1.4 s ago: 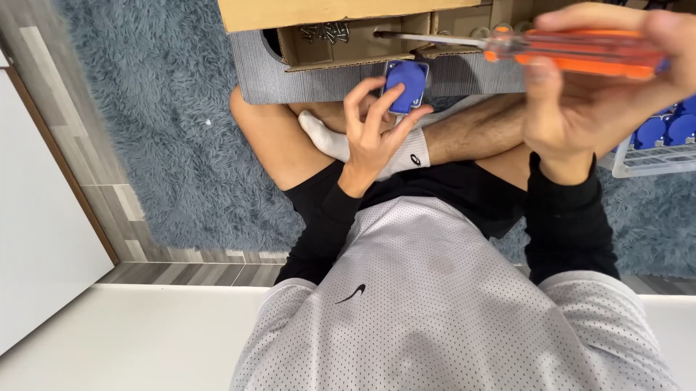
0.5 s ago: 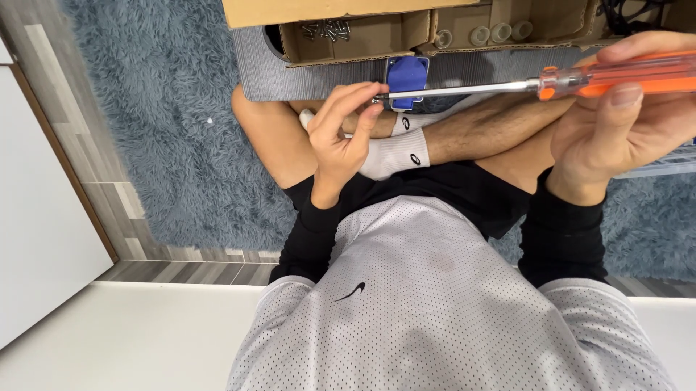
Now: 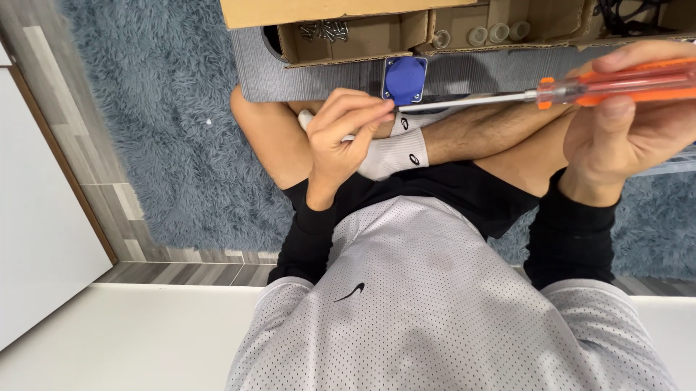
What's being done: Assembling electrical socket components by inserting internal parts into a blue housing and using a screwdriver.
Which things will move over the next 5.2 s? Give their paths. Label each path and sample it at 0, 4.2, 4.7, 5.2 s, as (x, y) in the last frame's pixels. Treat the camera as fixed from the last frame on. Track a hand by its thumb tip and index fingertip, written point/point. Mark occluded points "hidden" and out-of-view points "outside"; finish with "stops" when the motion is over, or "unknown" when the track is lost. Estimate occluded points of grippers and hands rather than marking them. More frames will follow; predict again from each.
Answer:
orange-handled screwdriver: (576, 91) (478, 32) (477, 35) (475, 38)
left hand: (386, 116)/(391, 106) (421, 100)/(412, 75) stops
right hand: (620, 97)/(643, 61) (506, 54)/(509, 9) unknown

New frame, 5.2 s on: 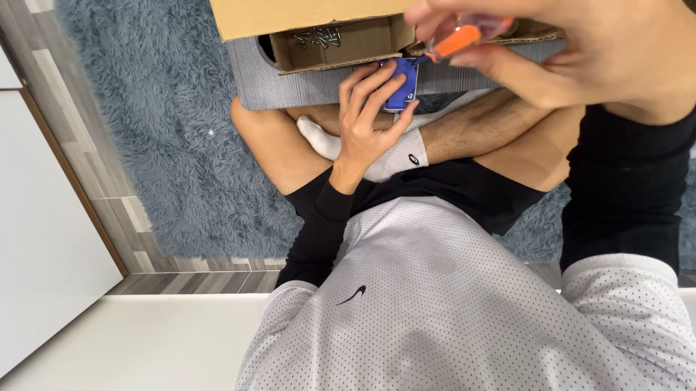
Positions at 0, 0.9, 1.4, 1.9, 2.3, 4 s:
right hand: (472, 56)/(453, 28) (485, 58)/(455, 21) (405, 54)/(481, 33) (489, 58)/(464, 22) (438, 53)/(450, 4) (484, 56)/(452, 28)

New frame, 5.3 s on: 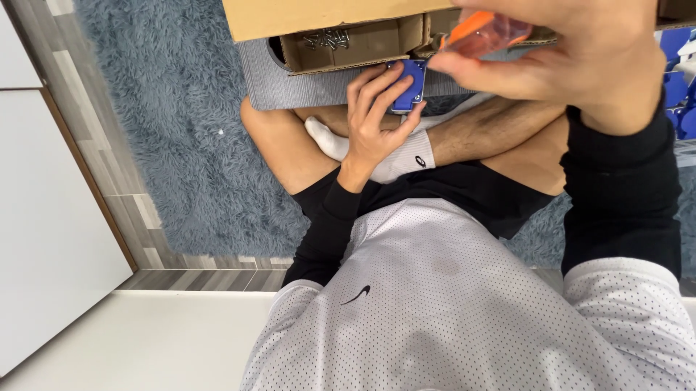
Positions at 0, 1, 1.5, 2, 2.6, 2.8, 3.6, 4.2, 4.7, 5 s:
orange-handled screwdriver: (468, 35) (472, 32) (467, 37) (482, 44) (681, 105) (558, 148) (478, 158) hidden hidden hidden
blue-lidded socket with white housing: (406, 86) (406, 86) (406, 86) (402, 89) (399, 92) (402, 92) (396, 90) (442, 142) (444, 141) (431, 139)
left hand: (421, 103)/(409, 80) (422, 103)/(409, 79) (422, 103)/(409, 79) (419, 105)/(403, 81) (412, 110)/(402, 87) (415, 107)/(404, 86) (409, 108)/(385, 74) (427, 157)/(442, 134) (415, 170)/(420, 117) (427, 167)/(423, 118)
right hand: (440, 53)/(470, 1) (433, 54)/(490, 21) (469, 67)/(488, 36) (430, 55)/(434, 10) (481, 109)/(556, 44) (454, 156)/(474, 122) (463, 162)/(467, 148) (457, 156)/(450, 108) (447, 174)/(466, 115) (436, 161)/(449, 109)

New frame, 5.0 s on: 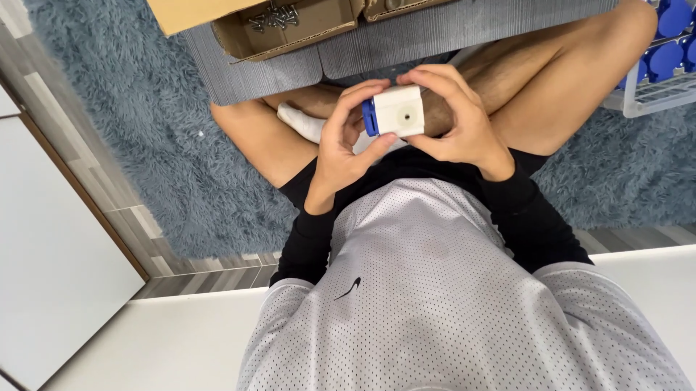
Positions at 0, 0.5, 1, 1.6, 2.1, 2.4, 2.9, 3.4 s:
left hand: (395, 143)/(381, 91) (397, 149)/(377, 86) (401, 150)/(372, 79) (403, 156)/(376, 83) (397, 142)/(378, 89) (399, 136)/(368, 70) (399, 134)/(373, 84) (414, 143)/(371, 77)
right hand: (406, 135)/(407, 76) (400, 145)/(400, 88) (406, 142)/(408, 86) (410, 137)/(404, 80) (403, 134)/(400, 63) (400, 128)/(405, 66) (392, 121)/(399, 90) (394, 141)/(401, 86)

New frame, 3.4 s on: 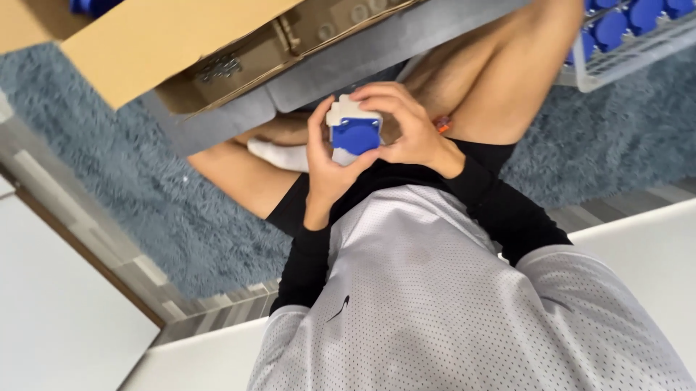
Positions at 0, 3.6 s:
left hand: (385, 154)/(332, 99) (238, 40)/(197, 31)
right hand: (362, 157)/(360, 104) outside

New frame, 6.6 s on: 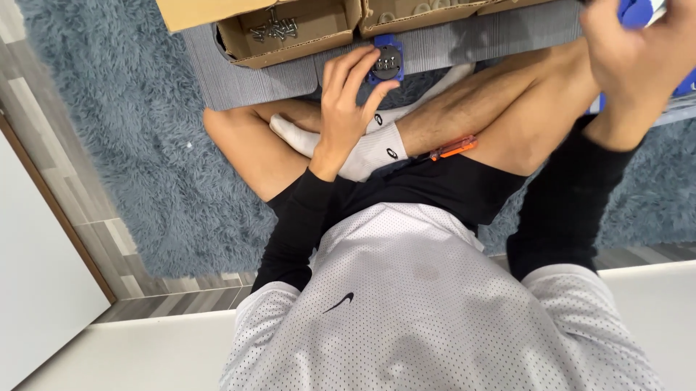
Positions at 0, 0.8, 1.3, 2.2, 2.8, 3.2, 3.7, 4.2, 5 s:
blue socket with black terminal insert: (386, 62) (382, 65) (382, 65) (382, 62) (382, 66) (383, 68) (384, 72) (383, 71) (393, 90)
black rubber gasket: hidden (395, 118) (392, 91) (383, 65) (382, 69) (384, 70) (385, 74) (383, 73) (393, 90)
left hand: (398, 84)/(376, 53) (382, 114)/(381, 91) (382, 111)/(380, 102) (370, 82)/(372, 73) (372, 84)/(371, 78) (375, 88)/(373, 82) (373, 100)/(374, 97) (395, 92)/(367, 50) (398, 107)/(381, 67)

